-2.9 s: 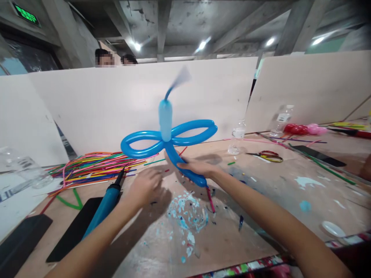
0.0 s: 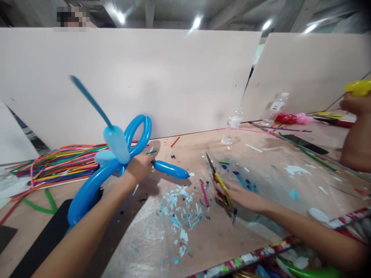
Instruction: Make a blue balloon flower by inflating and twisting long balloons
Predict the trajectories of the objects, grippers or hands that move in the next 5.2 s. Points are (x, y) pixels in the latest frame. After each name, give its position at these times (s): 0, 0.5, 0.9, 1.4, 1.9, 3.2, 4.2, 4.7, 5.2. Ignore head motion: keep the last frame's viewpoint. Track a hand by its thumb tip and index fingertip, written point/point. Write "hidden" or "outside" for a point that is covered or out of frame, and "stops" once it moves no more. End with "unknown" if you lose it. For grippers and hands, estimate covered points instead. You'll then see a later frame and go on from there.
twisted dark and light blue balloon figure: (123, 161) (114, 161) (116, 161) (115, 161) (115, 161) (119, 162) (119, 156) (122, 152) (128, 150)
scissors with yellow and red handles: (219, 180) (211, 182) (205, 184) (196, 186) (196, 187) (197, 181) (208, 195) stops
left hand: (151, 162)/(154, 164) (146, 154)/(149, 154) (148, 155)/(151, 155) (147, 155)/(150, 155) (147, 155)/(150, 156) (149, 155)/(151, 158) (160, 155)/(160, 159) (160, 149)/(158, 153) (149, 155)/(156, 149)

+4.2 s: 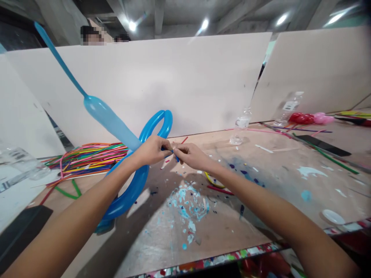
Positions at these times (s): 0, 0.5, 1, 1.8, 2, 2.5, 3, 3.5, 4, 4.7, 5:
twisted dark and light blue balloon figure: (136, 151) (138, 148) (143, 146) (151, 151) (152, 150) (164, 155) (169, 161) (168, 159) (166, 160) (158, 141) (162, 137)
left hand: (171, 152)/(170, 155) (171, 146)/(168, 149) (161, 151)/(167, 146) (159, 149)/(161, 147) (160, 150)/(162, 147) (167, 145)/(174, 147) (173, 153)/(174, 155) (168, 150)/(168, 153) (165, 155)/(167, 159) (166, 148)/(160, 156) (167, 138)/(167, 145)
right hand: (173, 150)/(178, 160) (170, 142)/(178, 154) (174, 142)/(181, 152) (174, 140)/(181, 151) (173, 141)/(181, 151) (175, 140)/(180, 150) (183, 135)/(183, 147) (172, 147)/(177, 153) (171, 158)/(177, 161) (175, 143)/(176, 149) (174, 139)/(174, 145)

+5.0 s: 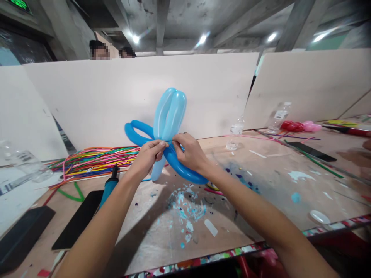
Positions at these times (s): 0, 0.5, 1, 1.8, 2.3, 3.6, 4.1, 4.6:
twisted dark and light blue balloon figure: (163, 141) (161, 138) (154, 139) (154, 131) (154, 132) (156, 130) (157, 131) (153, 132)
left hand: (167, 142)/(168, 148) (165, 144)/(169, 143) (167, 147)/(172, 144) (162, 135)/(166, 138) (167, 138)/(166, 127) (164, 148)/(169, 130) unknown
right hand: (174, 142)/(174, 148) (173, 144)/(172, 149) (172, 145)/(171, 149) (163, 136)/(162, 134) (164, 131)/(164, 132) (168, 135)/(172, 139) (166, 139)/(169, 144) (162, 143)/(167, 145)

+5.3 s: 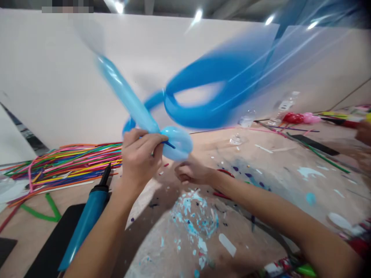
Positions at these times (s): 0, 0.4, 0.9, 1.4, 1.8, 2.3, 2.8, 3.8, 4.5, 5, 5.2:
twisted dark and light blue balloon figure: (159, 124) (160, 133) (167, 143) (167, 157) (167, 156) (167, 156) (168, 178) (160, 150) (164, 137) (155, 135) (155, 133)
left hand: (156, 139)/(165, 135) (159, 139)/(161, 134) (170, 147)/(173, 146) (168, 148)/(168, 147) (166, 146)/(169, 146) (169, 148)/(172, 149) (173, 146)/(173, 149) (166, 107)/(167, 92) (164, 137)/(168, 132) (159, 138)/(160, 137) (153, 138)/(157, 134)
right hand: (176, 177)/(183, 177) (169, 152)/(167, 146) (177, 133)/(178, 140) (183, 130)/(182, 136) (174, 142)/(176, 147) (177, 144)/(175, 149) (175, 145)/(172, 150) (166, 100)/(162, 110) (169, 136)/(170, 142) (191, 169)/(192, 162) (230, 185)/(230, 183)

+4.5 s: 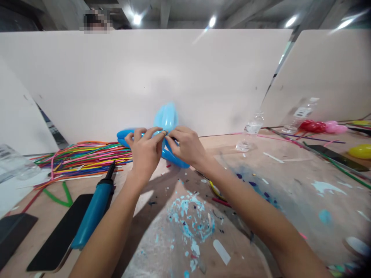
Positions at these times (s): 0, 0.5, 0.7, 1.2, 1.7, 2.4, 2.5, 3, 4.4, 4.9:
twisted dark and light blue balloon figure: (163, 137) (156, 135) (156, 134) (162, 137) (171, 133) (172, 127) (172, 126) (176, 128) (182, 171) (185, 174)
scissors with yellow and red handles: (214, 188) (214, 188) (220, 183) (297, 152) stops
left hand: (163, 137)/(168, 133) (159, 139)/(160, 137) (154, 138)/(158, 134) (160, 140)/(163, 138) (166, 140)/(170, 133) (164, 137)/(168, 130) (165, 139)/(169, 129) (168, 141)/(174, 131) (175, 151)/(172, 155) (185, 162)/(177, 165)
right hand: (168, 136)/(169, 142) (188, 169)/(189, 163) (229, 188)/(230, 187) (254, 168)/(251, 163) (176, 140)/(179, 145) (167, 137)/(167, 131) (168, 137)/(167, 129) (172, 137)/(174, 140) (181, 162)/(186, 164) (173, 160)/(177, 169)

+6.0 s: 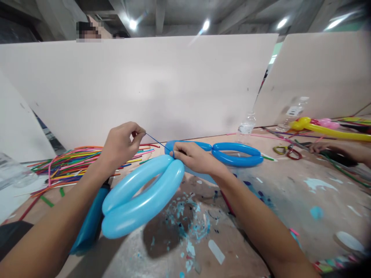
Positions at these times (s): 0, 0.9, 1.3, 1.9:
twisted dark and light blue balloon figure: (174, 160) (173, 159) (173, 151) (149, 161)
right hand: (172, 153)/(179, 158) (174, 154)/(178, 160) (177, 149)/(174, 150) (211, 121)/(221, 110)

